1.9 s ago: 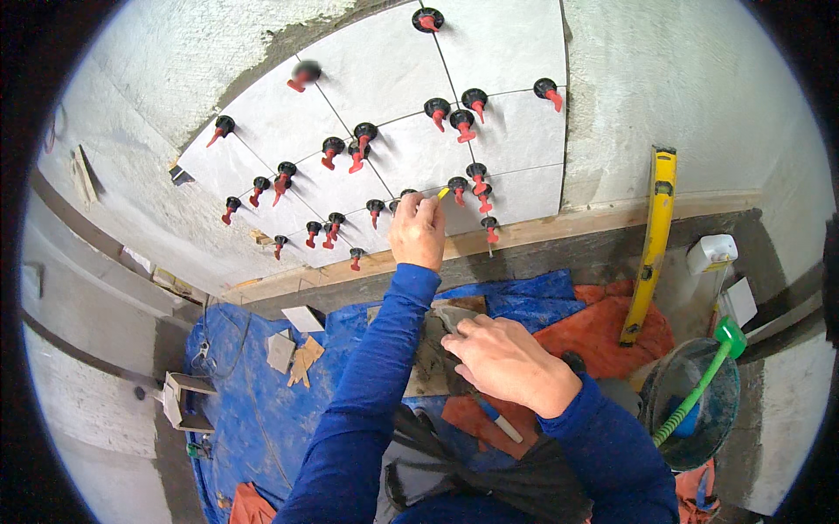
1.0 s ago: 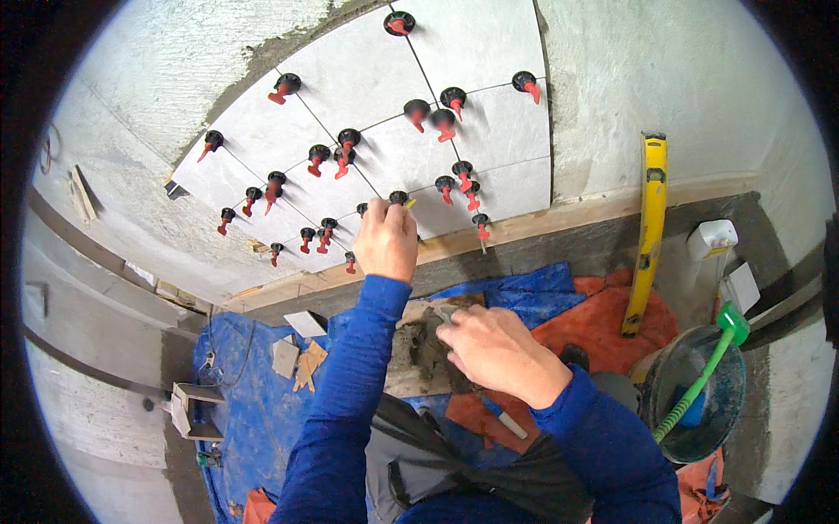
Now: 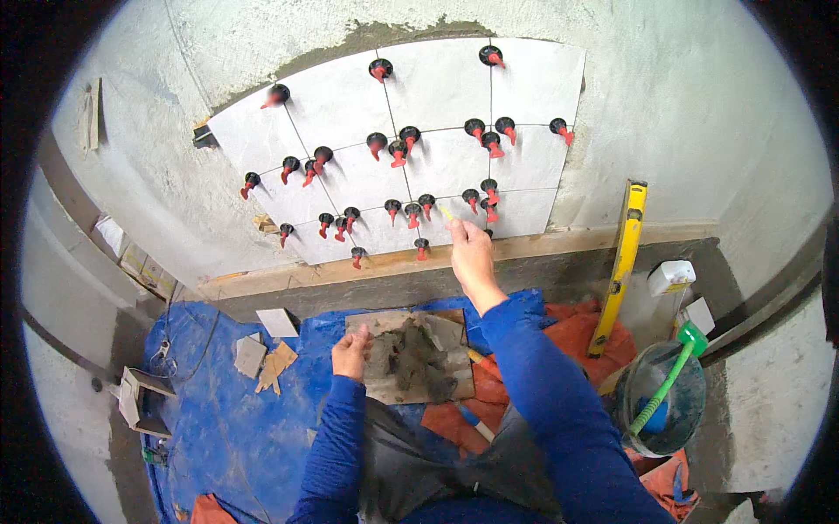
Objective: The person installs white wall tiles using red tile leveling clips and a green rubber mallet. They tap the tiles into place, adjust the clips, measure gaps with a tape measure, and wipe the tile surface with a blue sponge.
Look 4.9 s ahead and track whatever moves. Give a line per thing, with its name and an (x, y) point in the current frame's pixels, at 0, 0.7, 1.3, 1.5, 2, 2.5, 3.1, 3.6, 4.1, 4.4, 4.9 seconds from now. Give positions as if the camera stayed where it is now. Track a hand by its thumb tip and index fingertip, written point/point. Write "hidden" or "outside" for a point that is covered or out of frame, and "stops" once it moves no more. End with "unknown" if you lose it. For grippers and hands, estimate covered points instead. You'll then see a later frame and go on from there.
small yellow utility knife: (450, 220) (445, 214) (441, 209) (440, 207) (455, 205) (444, 215) (448, 232) (387, 227) (371, 220) (362, 216) (349, 210)
left hand: (359, 323)/(366, 331) (362, 341)/(363, 348) (361, 343)/(362, 350) (362, 343)/(362, 351) (361, 343)/(361, 351) (365, 342)/(365, 349) (392, 323)/(389, 325) (416, 331)/(410, 312) (407, 326)/(400, 312) (415, 320)/(408, 307) (412, 310)/(406, 299)
right hand: (454, 223)/(453, 233) (443, 214)/(445, 218) (439, 211)/(436, 216) (439, 211)/(434, 217) (452, 209)/(446, 211) (442, 219)/(440, 224) (452, 240)/(452, 237) (389, 235)/(393, 224) (414, 266)/(413, 258) (399, 255)/(398, 248) (356, 210)/(358, 206)

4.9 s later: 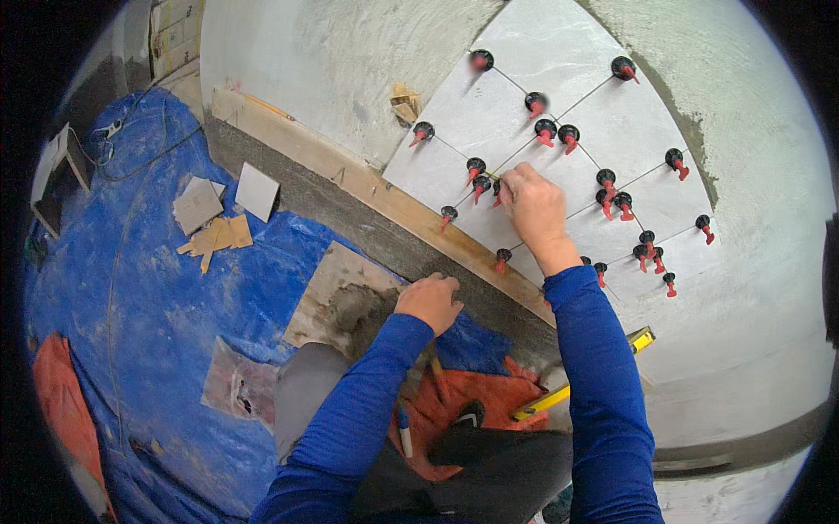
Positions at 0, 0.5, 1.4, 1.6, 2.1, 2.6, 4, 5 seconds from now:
left hand: (457, 306)/(452, 290) (459, 305)/(452, 287) (460, 304)/(452, 288) (458, 303)/(451, 290) (462, 303)/(456, 286) (462, 301)/(455, 284) (462, 300)/(454, 284) (462, 290)/(455, 268)
right hand: (504, 185)/(509, 185) (504, 187)/(507, 186) (501, 182)/(506, 183) (508, 184)/(510, 183) (505, 183)/(510, 180) (502, 181)/(508, 180) (507, 178)/(515, 177) (524, 214)/(529, 214)

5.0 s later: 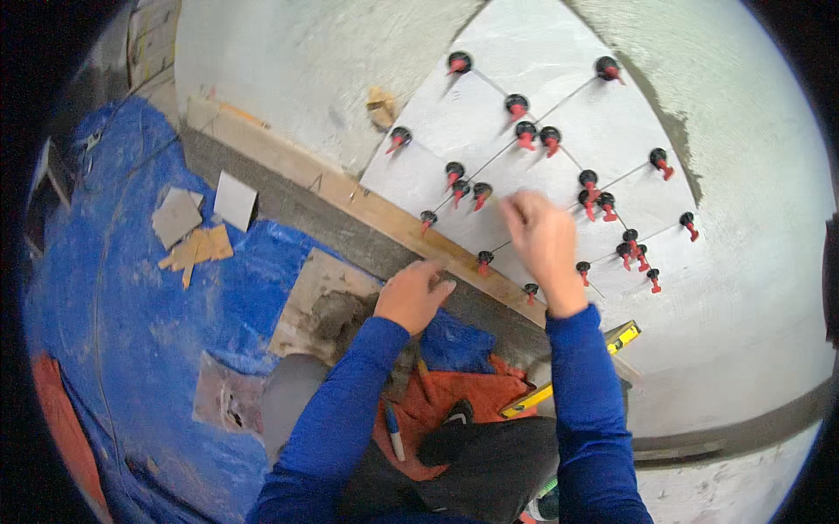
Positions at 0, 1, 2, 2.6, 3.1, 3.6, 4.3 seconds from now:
small yellow utility knife: hidden (563, 292) (594, 310) (617, 314) (548, 343) (566, 329) (556, 327)
left hand: (445, 291)/(437, 268) (392, 344)/(395, 335) (402, 337)/(402, 333) (387, 358)/(380, 350) (400, 365)/(391, 348) (408, 370)/(400, 352) (382, 365)/(375, 344)
right hand: (505, 213)/(510, 213) (567, 298)/(567, 292) (592, 318)/(594, 317) (613, 324)/(617, 321) (555, 350)/(553, 348) (566, 339)/(565, 337) (563, 333)/(560, 332)

